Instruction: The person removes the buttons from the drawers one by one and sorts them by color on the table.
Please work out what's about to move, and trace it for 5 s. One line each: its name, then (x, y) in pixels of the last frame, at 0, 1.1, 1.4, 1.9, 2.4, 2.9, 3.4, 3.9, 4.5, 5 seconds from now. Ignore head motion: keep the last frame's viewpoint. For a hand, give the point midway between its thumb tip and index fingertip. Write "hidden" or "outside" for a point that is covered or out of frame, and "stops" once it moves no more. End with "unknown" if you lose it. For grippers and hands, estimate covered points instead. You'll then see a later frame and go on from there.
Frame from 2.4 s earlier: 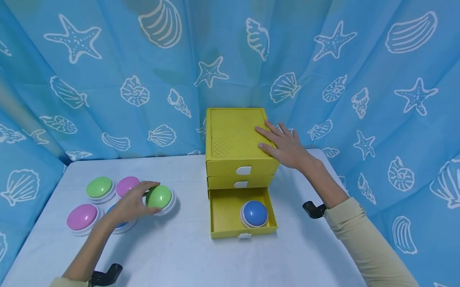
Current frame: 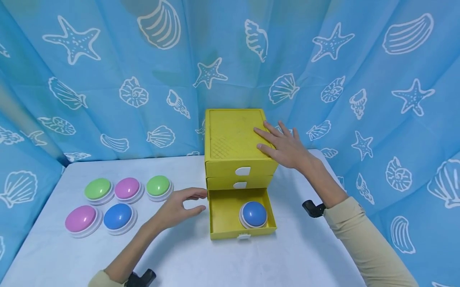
blue push button: (254, 214) (254, 215) (254, 214) (255, 215) (255, 211) (238, 207) (196, 205) (169, 213) (158, 216) (157, 216)
left hand: (212, 198) (257, 210) (258, 209) (258, 210) (258, 208) (243, 202) (203, 201) (175, 208) (166, 211) (164, 212)

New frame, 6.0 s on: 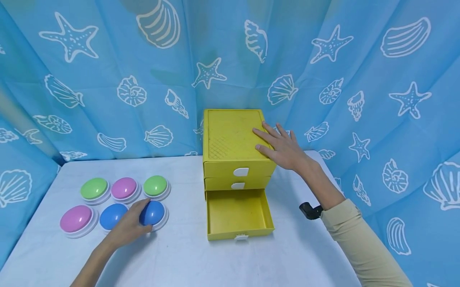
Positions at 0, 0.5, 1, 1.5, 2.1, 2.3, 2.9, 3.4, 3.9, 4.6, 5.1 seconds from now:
yellow drawer with white handle: (239, 216) (239, 216) (239, 216) (239, 216) (239, 216) (239, 216) (239, 215) (239, 215) (237, 208) (236, 199) (235, 195)
left hand: (160, 209) (169, 203) (199, 212) (233, 238) (241, 245) (241, 243) (241, 238) (239, 235) (238, 224) (237, 205) (236, 196)

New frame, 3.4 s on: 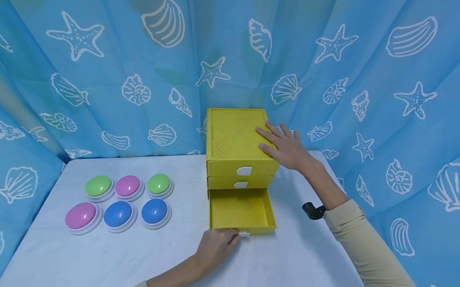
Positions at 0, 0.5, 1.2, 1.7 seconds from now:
yellow drawer with white handle: (242, 214) (240, 207) (238, 199) (238, 194)
left hand: (242, 234) (241, 223) (239, 204) (239, 195)

